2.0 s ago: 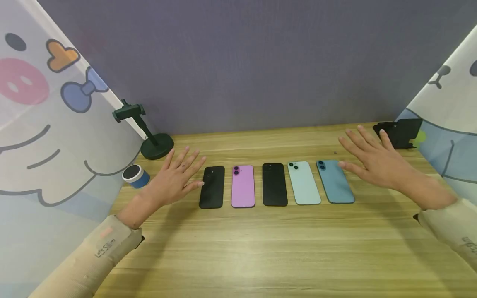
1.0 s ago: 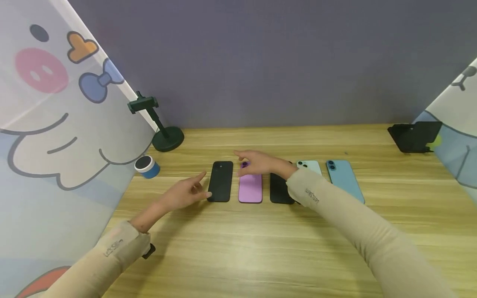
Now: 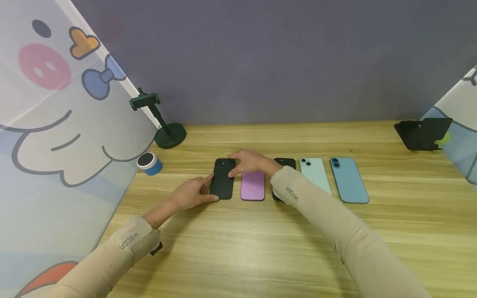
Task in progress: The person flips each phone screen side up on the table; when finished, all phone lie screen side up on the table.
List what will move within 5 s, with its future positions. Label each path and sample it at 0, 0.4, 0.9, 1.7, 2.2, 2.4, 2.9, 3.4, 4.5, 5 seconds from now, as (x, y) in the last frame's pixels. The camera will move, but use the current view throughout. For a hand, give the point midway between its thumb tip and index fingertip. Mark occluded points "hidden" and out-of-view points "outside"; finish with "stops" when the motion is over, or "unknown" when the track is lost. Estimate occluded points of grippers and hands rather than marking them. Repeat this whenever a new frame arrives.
left hand: (213, 188) (215, 188) (214, 188) (214, 189) (214, 189) (215, 189) (215, 189) (217, 188) (229, 188) (228, 186)

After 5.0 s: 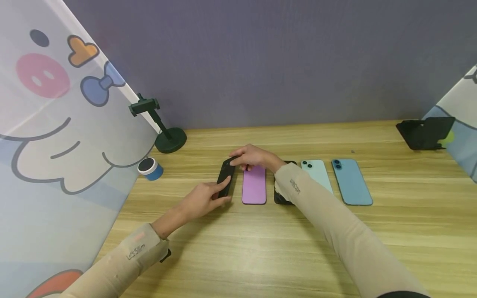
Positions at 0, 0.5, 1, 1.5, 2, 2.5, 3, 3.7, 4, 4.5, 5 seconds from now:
black smartphone: (226, 177) (223, 172) (219, 170) (218, 167) (218, 165) (221, 168) (222, 174) (223, 179) stops
left hand: (228, 190) (220, 184) (208, 176) (203, 172) (205, 172) (211, 176) (212, 183) (213, 188) stops

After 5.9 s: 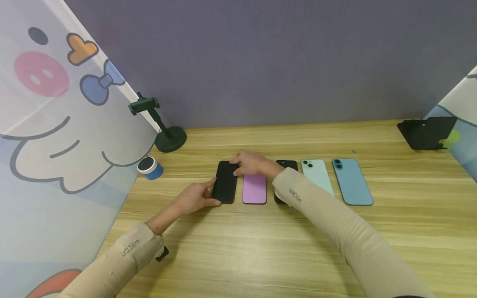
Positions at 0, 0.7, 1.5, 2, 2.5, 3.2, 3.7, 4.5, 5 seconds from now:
left hand: (216, 192) (218, 192) (219, 192) (218, 185) (233, 181) (245, 192) stops
right hand: (230, 169) (230, 169) (230, 168) (232, 166) (254, 163) (258, 167) stops

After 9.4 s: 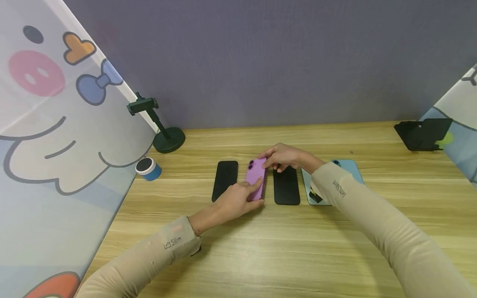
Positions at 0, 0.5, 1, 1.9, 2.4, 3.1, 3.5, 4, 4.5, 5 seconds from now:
pink-purple smartphone: (255, 179) (256, 176) (255, 173) (249, 173) (247, 168) (247, 166) (251, 169) (251, 172) (252, 175) (252, 177)
left hand: (264, 192) (260, 189) (253, 185) (239, 176) (235, 173) (238, 171) (242, 177) (244, 180) (243, 183) (245, 187)
right hand: (259, 163) (259, 162) (256, 155) (259, 155) (260, 158) (256, 151) (257, 154) (258, 157) (258, 161) (259, 165)

